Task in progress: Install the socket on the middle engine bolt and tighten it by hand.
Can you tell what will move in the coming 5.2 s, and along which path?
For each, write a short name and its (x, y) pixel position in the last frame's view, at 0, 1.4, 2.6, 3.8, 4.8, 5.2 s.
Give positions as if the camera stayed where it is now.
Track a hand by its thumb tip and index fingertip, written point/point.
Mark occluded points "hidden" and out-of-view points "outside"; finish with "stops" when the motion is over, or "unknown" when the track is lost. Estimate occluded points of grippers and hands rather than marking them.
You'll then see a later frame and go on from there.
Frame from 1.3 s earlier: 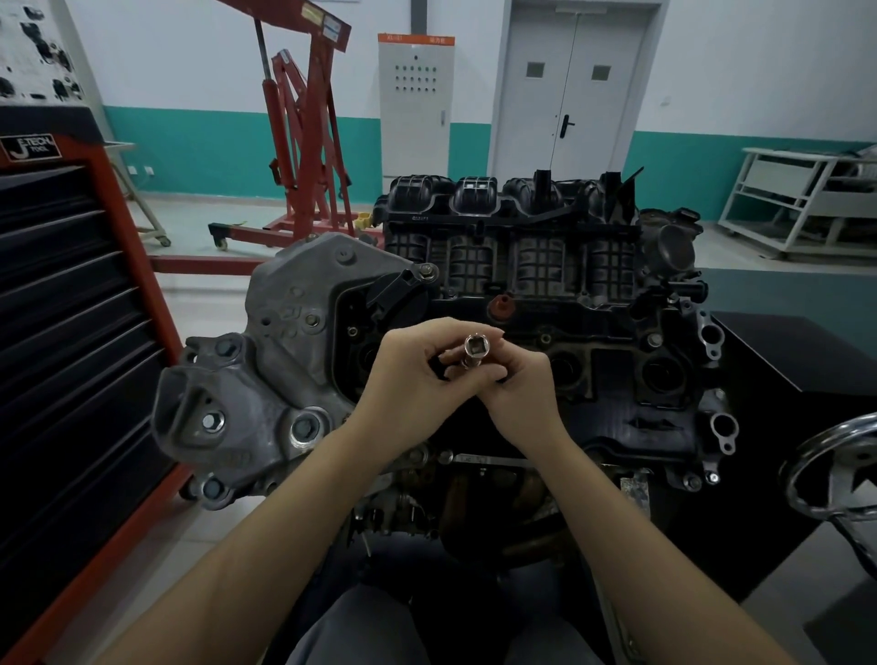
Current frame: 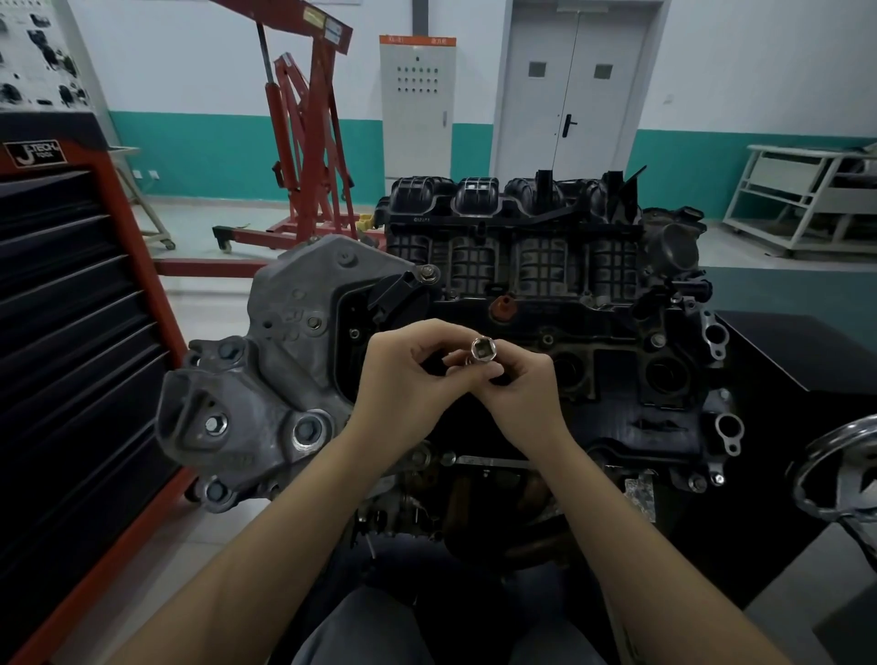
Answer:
left hand: (494, 369)/(492, 344) (492, 370)/(514, 337) (489, 362)/(497, 337) stops

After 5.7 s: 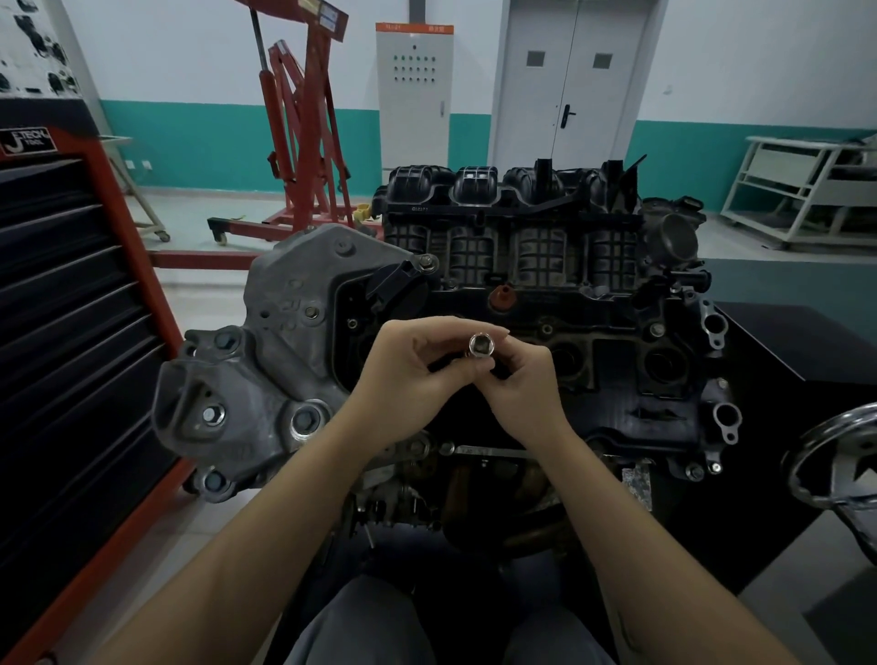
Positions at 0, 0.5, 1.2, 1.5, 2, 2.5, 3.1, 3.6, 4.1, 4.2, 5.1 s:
left hand: (486, 362)/(502, 326) (487, 364)/(506, 325) (493, 366)/(497, 341) (500, 370)/(497, 341) (497, 366)/(493, 340) (492, 364)/(487, 342) (490, 365)/(501, 346) (493, 366)/(506, 336) (495, 371)/(512, 334) (498, 370)/(502, 342) (501, 367)/(503, 338)

